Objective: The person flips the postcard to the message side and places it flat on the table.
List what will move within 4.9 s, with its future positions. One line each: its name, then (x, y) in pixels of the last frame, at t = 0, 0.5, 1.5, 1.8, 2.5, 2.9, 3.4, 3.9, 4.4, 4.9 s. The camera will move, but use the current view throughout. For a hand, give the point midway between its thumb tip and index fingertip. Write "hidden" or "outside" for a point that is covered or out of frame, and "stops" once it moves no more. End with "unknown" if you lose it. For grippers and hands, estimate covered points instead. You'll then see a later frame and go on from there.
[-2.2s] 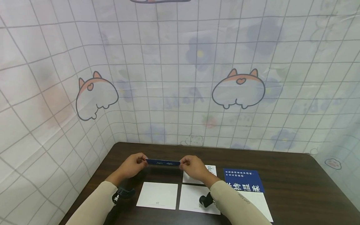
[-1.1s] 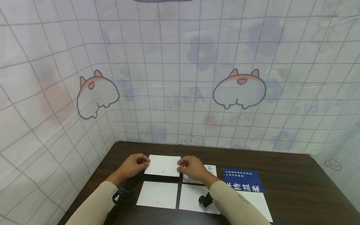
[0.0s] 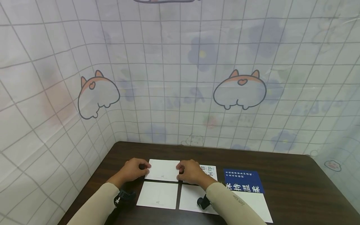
left hand: (151, 167) (151, 168) (151, 169) (151, 167) (159, 166) (164, 166) (170, 166) (175, 166) (179, 167) (182, 167)
right hand: (177, 171) (177, 171) (176, 172) (178, 170) (187, 168) (189, 170) (195, 170) (201, 170) (206, 170) (211, 170)

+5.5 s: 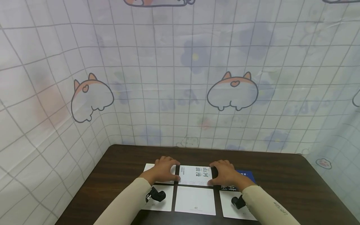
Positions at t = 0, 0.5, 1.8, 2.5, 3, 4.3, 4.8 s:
left hand: (180, 169) (180, 171) (181, 169) (180, 164) (179, 160) (178, 164) (178, 165)
right hand: (207, 172) (207, 172) (207, 172) (210, 165) (212, 164) (211, 168) (211, 169)

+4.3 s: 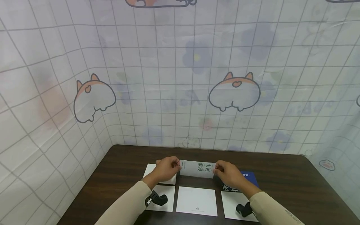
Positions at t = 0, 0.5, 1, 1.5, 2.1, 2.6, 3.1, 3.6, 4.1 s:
left hand: (180, 165) (180, 165) (179, 167) (179, 166) (182, 170) (182, 172) (182, 174) stops
right hand: (212, 169) (212, 169) (212, 171) (213, 171) (211, 173) (211, 177) stops

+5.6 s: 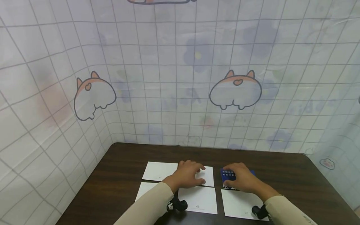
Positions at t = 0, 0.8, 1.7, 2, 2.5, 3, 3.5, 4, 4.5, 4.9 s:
left hand: (203, 173) (212, 175) (219, 174) (220, 173) (221, 174) (221, 174) (221, 174) (221, 174) (222, 170) (221, 166)
right hand: (221, 173) (230, 174) (239, 174) (244, 175) (251, 177) (252, 177) (252, 177) (252, 177) (251, 173) (252, 169)

